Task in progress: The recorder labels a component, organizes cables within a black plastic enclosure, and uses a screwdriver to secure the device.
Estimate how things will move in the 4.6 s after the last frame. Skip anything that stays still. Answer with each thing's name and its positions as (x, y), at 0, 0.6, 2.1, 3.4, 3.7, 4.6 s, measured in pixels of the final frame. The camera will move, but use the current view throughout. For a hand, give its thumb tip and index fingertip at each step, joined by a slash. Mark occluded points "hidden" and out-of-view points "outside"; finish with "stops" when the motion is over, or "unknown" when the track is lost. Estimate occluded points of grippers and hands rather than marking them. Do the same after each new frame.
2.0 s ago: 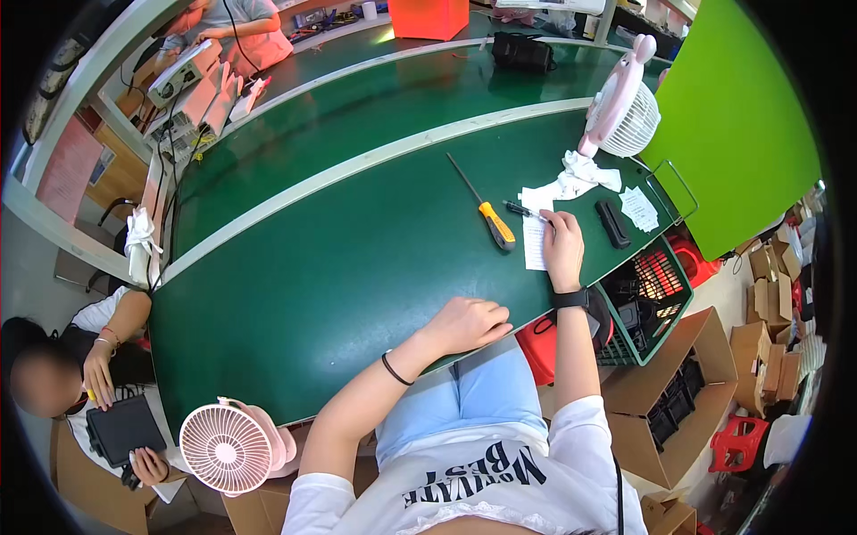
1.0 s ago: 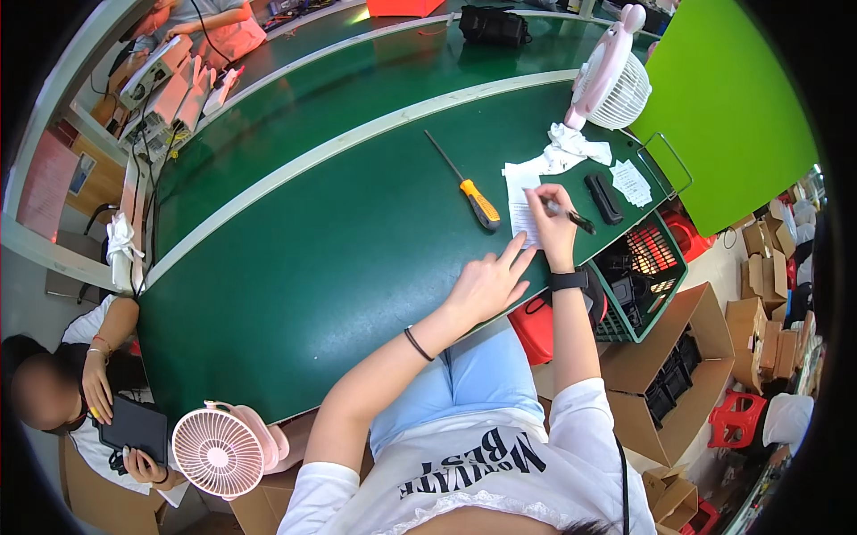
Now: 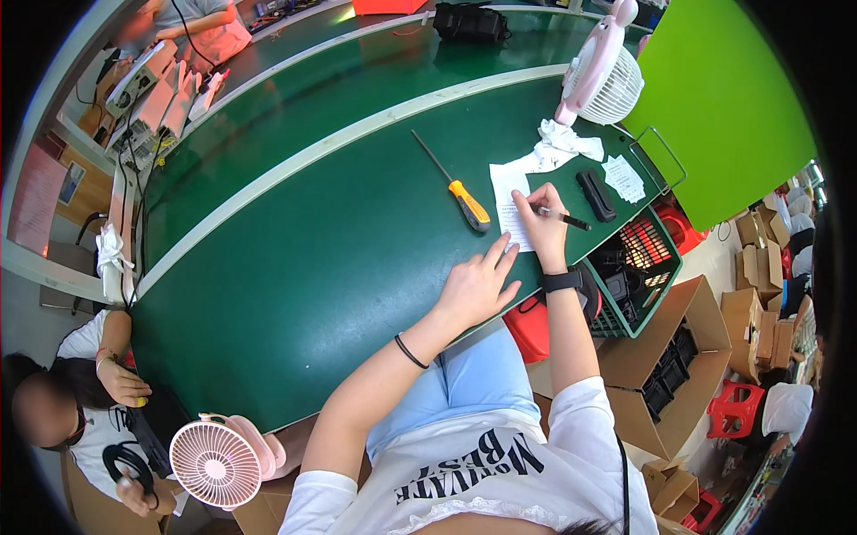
right hand: (515, 193)/(530, 203) (522, 195)/(534, 212) (532, 198)/(541, 210) (534, 194)/(541, 213) (527, 197)/(537, 215) (522, 201)/(533, 214)

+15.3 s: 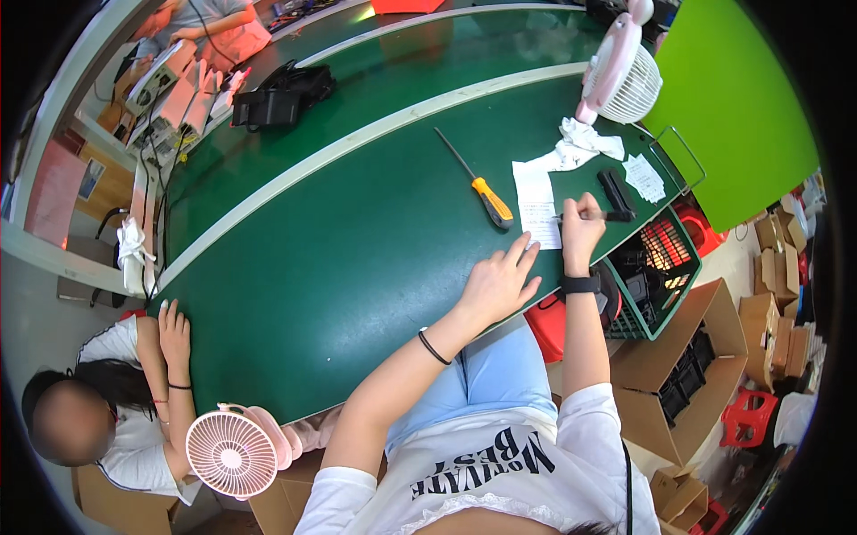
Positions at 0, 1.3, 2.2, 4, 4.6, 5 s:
black pen: (597, 217) (541, 208) stops
black plastic enclosure with cables: (283, 99) (268, 102) (271, 83) stops
left hand: (534, 278)/(533, 244) (257, 127)/(223, 113) (345, 162)/(320, 138) (470, 243)/(470, 232) stops
right hand: (569, 198)/(575, 214) (564, 207)/(563, 194) stops

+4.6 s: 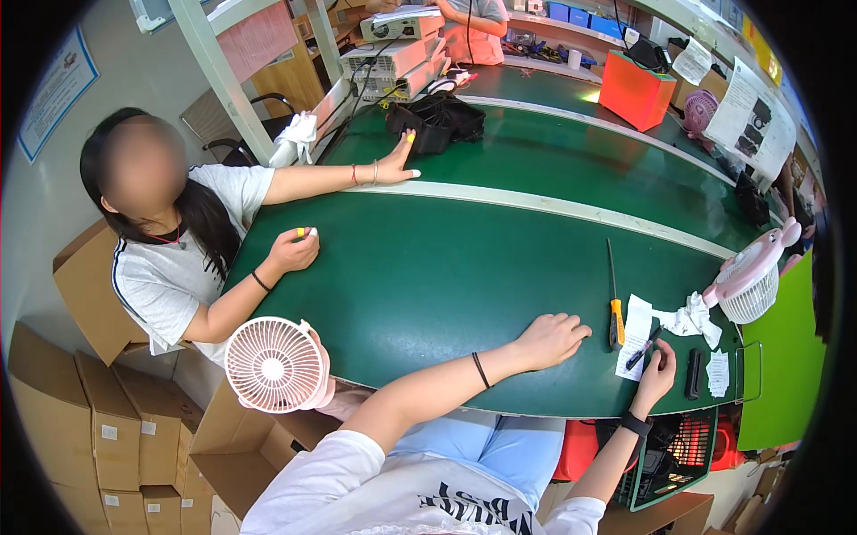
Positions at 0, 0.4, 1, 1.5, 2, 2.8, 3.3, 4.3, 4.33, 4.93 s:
black pen: (643, 349) (643, 349) (643, 349) (643, 349) (643, 349) (643, 349) (643, 349) (665, 333) (668, 333) (676, 348)
right hand: (657, 354)/(659, 344) (657, 354)/(658, 343) (657, 353)/(658, 344) (657, 354)/(658, 344) (657, 354)/(658, 344) (657, 353)/(658, 344) (656, 353)/(657, 344) (654, 348)/(661, 340) (657, 347)/(663, 340) (675, 352)/(679, 339)

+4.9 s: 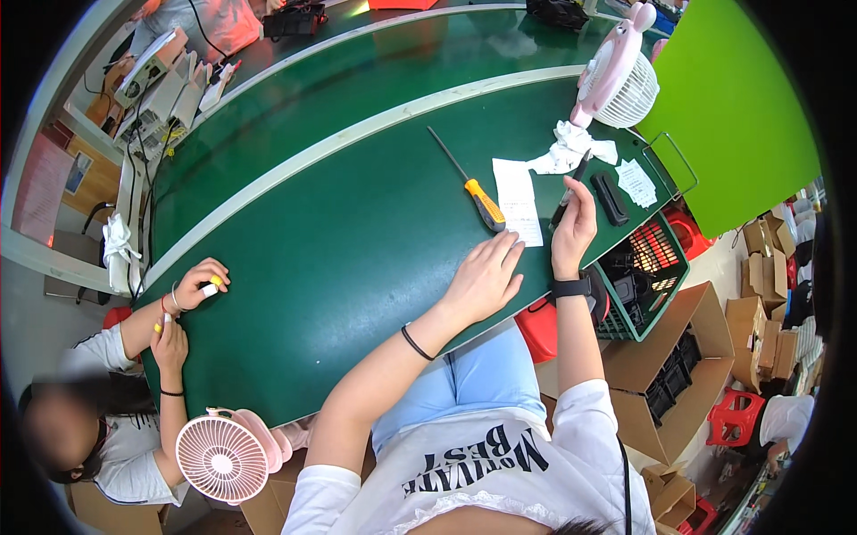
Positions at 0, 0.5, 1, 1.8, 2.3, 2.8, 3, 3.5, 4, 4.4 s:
black pen: (569, 191) (574, 209) (552, 231) (559, 235) (571, 219) stops
right hand: (573, 193)/(569, 179) (565, 196)/(564, 182) (523, 206)/(528, 204) (516, 216)/(535, 222) (527, 202)/(541, 217) stops

